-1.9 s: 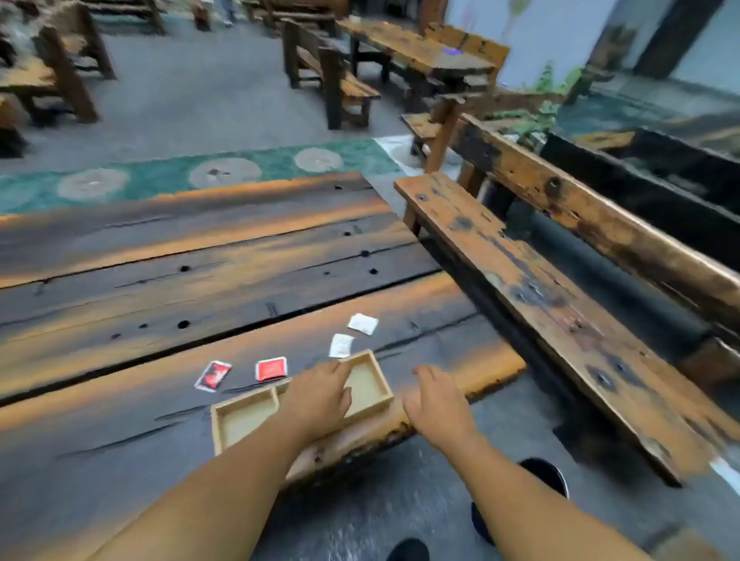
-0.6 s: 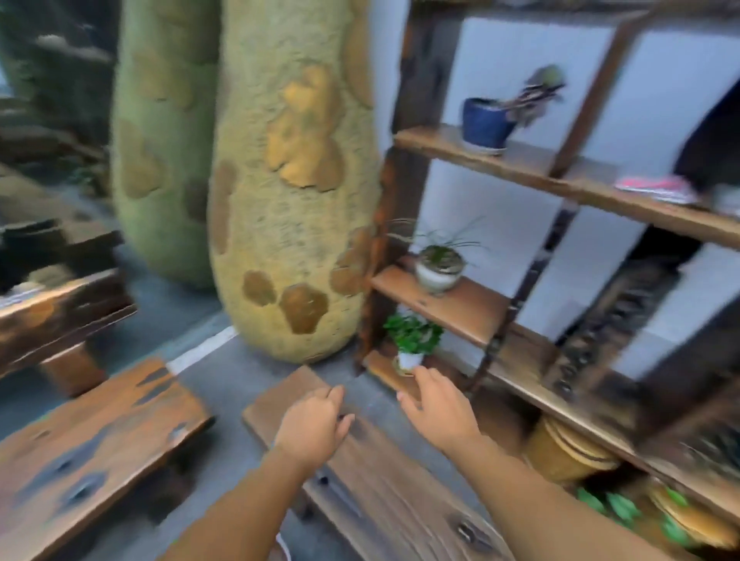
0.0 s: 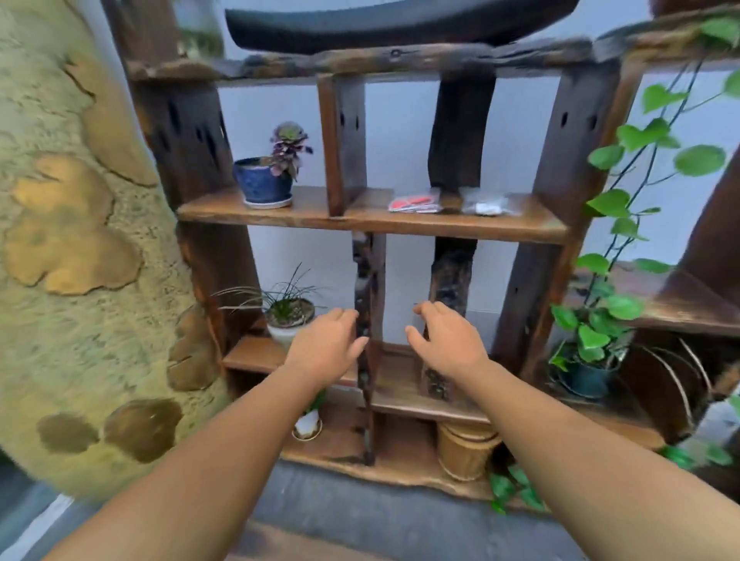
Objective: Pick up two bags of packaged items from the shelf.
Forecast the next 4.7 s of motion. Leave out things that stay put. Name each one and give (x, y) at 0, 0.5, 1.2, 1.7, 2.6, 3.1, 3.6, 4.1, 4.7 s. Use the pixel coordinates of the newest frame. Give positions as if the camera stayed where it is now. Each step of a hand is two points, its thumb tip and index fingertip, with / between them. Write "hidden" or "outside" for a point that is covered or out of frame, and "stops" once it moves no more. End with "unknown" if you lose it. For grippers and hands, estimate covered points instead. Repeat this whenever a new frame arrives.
clear zip bag for red packets: (414, 201) (414, 201) (414, 201) (414, 201) (423, 211) (421, 195) (411, 171) (329, 207) (73, 389)
clear zip bag of white packets: (488, 204) (488, 204) (488, 204) (488, 204) (485, 216) (494, 205) (489, 188) (423, 207) (263, 306)
bunch of red packets: (413, 205) (413, 205) (413, 205) (413, 205) (421, 215) (420, 201) (411, 180) (335, 226) (95, 421)
left hand: (366, 337)/(355, 318) (428, 251)/(419, 235) (432, 208)/(424, 191) (439, 188)/(431, 180) (436, 188)/(429, 195) (442, 170)/(428, 173) (430, 140)/(409, 146) (365, 168)/(335, 175) (110, 287)/(43, 321)
right hand: (408, 324)/(416, 308) (450, 246)/(455, 237) (459, 213)/(469, 195) (466, 186)/(475, 172) (465, 186)/(473, 196) (475, 172)/(482, 179) (468, 143)/(483, 151) (395, 145)/(417, 160) (182, 250)/(227, 254)

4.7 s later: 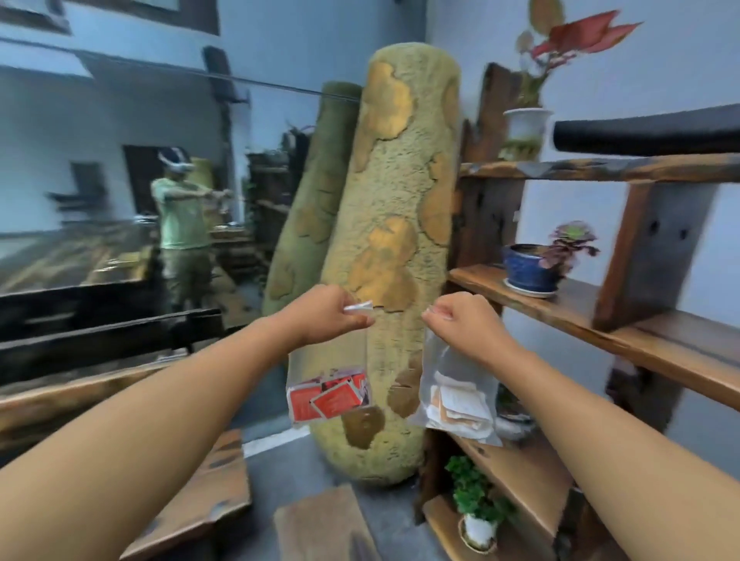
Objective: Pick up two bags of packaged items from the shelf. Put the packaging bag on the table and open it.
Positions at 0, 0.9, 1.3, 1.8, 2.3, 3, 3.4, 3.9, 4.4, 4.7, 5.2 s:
clear zip bag for red packets: (330, 370) outside outside hidden hidden outside outside outside outside outside outside
clear zip bag of white packets: (459, 387) outside outside outside outside outside outside outside outside stops
bunch of red packets: (328, 397) outside outside hidden outside outside outside outside outside outside outside
left hand: (374, 318)/(336, 324) outside outside unknown
right hand: (425, 312)/(453, 329) outside outside unknown

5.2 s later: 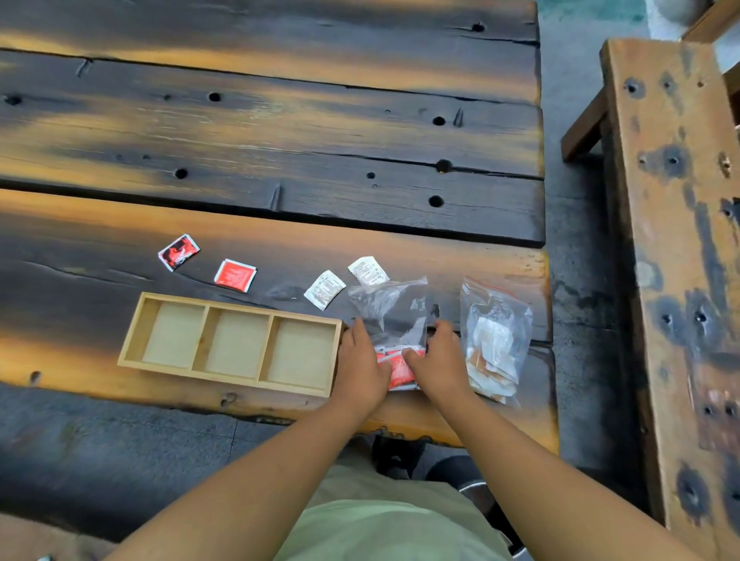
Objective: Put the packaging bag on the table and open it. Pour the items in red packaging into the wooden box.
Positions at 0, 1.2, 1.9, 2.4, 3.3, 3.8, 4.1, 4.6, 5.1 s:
clear zip bag for red packets: (392, 333) (294, 380) (129, 387) (139, 360) (114, 343) (82, 329) (82, 351) (89, 338) (100, 335)
bunch of red packets: (397, 368) (310, 421) (133, 431) (142, 405) (119, 372) hidden hidden hidden hidden
left hand: (388, 360)/(360, 319) (289, 390)/(259, 358) (137, 394)/(139, 378) (145, 368)/(146, 350) (109, 303)/(104, 311) (134, 307)/(134, 301) (125, 339)/(146, 312) (114, 296)/(147, 302) (148, 292)/(156, 311)
right hand: (404, 350)/(427, 330) (321, 378)/(321, 371) (166, 396)/(167, 388) (180, 371)/(177, 360) (191, 350)/(179, 338) (130, 300)/(125, 319) (125, 300)/(130, 323) (141, 301)/(131, 321) (148, 310)/(127, 325)

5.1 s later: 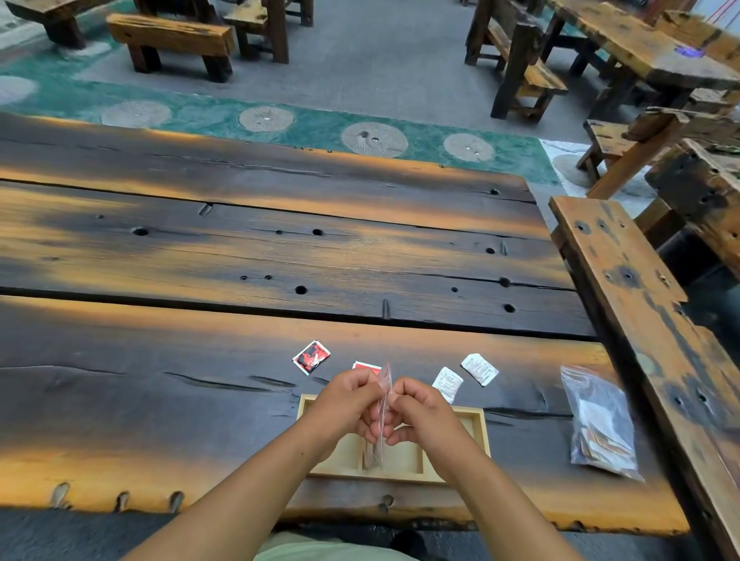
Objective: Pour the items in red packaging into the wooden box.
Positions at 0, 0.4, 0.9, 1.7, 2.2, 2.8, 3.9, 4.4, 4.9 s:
clear zip bag for red packets: (379, 421) (384, 421) (382, 420) (378, 425) (388, 381) (398, 271) (348, 406) (331, 453) (325, 473)
bunch of red packets: hidden hidden (377, 408) (374, 421) (397, 379) (409, 323) (356, 462) (339, 501) (336, 508)
left hand: (387, 384)/(383, 403) (382, 395)/(386, 407) (370, 392)/(354, 407) (338, 387)/(326, 393) (342, 366)/(343, 343) (436, 361)/(386, 208) (340, 355)/(376, 388) (319, 402)/(354, 428) (314, 425)/(343, 448)
right hand: (391, 400)/(386, 412) (391, 404)/(386, 418) (419, 403)/(413, 411) (438, 384)/(442, 385) (436, 352)/(444, 359) (459, 200)/(473, 196) (349, 420)/(353, 418) (336, 480)/(329, 482) (326, 486)/(315, 501)

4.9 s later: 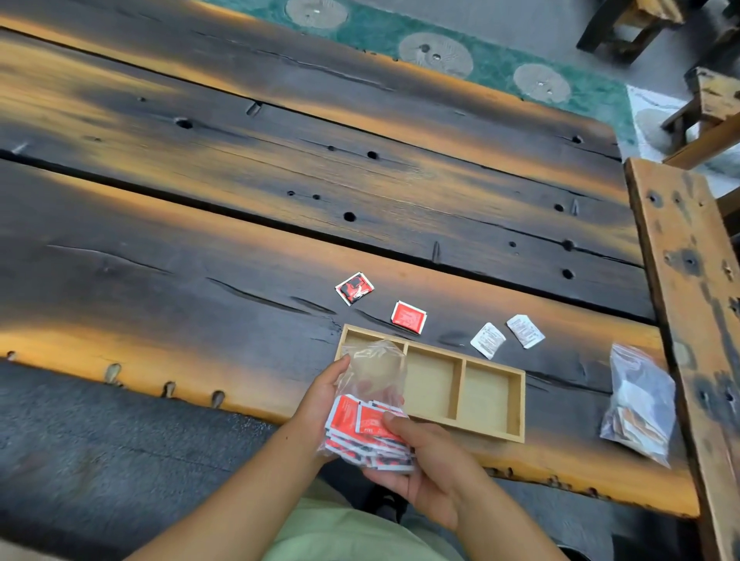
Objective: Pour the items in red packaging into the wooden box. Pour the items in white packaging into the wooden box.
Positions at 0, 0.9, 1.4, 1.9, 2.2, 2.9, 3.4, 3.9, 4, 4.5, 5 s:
clear zip bag for red packets: (370, 405) (366, 410) (369, 417) (391, 416) (410, 409) (667, 397) (715, 390) (687, 381) (672, 382) (633, 419) (633, 419)
bunch of red packets: (368, 434) (372, 405) (374, 362) stops
left hand: (361, 357)/(384, 383) (352, 356)/(384, 378) (354, 351)/(382, 366) (354, 352)/(386, 370) (366, 343)/(395, 367) (525, 371)/(534, 367) (566, 377)/(566, 371) (547, 366)/(546, 341) (537, 368)/(531, 348) (536, 374)/(524, 358) (619, 394)/(608, 389)
right hand: (376, 419)/(361, 430) (375, 418)/(360, 426) (378, 423)/(366, 426) (392, 428)/(378, 424) (400, 430)/(389, 424) (558, 411)/(544, 401) (609, 406)/(612, 413) (596, 401)/(613, 414) (594, 401)/(610, 414) (597, 405)/(607, 413) (673, 424)/(674, 427)

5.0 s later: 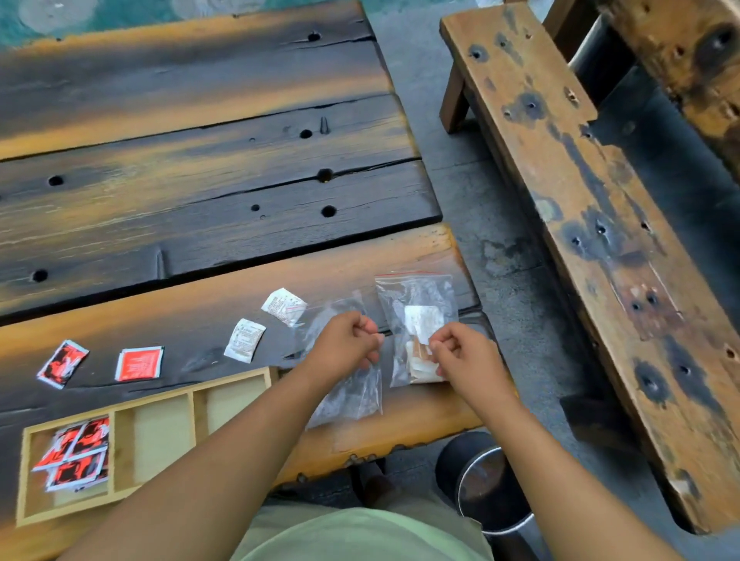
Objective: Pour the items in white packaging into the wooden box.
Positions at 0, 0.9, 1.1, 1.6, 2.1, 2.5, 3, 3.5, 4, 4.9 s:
clear zip bag of white packets: (417, 327) (420, 345) (374, 350) (149, 444) (4, 518) (78, 520) (134, 511) (123, 511) (104, 534) (105, 539)
left hand: (377, 338)/(371, 335) (410, 340)/(407, 348) (362, 346)/(357, 346) (139, 442)/(136, 412) outside (67, 475)/(49, 507) (113, 539)/(131, 493) (118, 481)/(118, 499) (96, 499)/(113, 507) (100, 507)/(93, 527)
right hand: (434, 345)/(432, 350) (443, 353)/(440, 349) (401, 359)/(396, 355) (166, 436)/(171, 421) (24, 465)/(13, 479) (86, 438)/(98, 445) (114, 480)/(134, 494) (124, 501)/(120, 519) (96, 526)/(93, 549) (107, 522)/(92, 549)

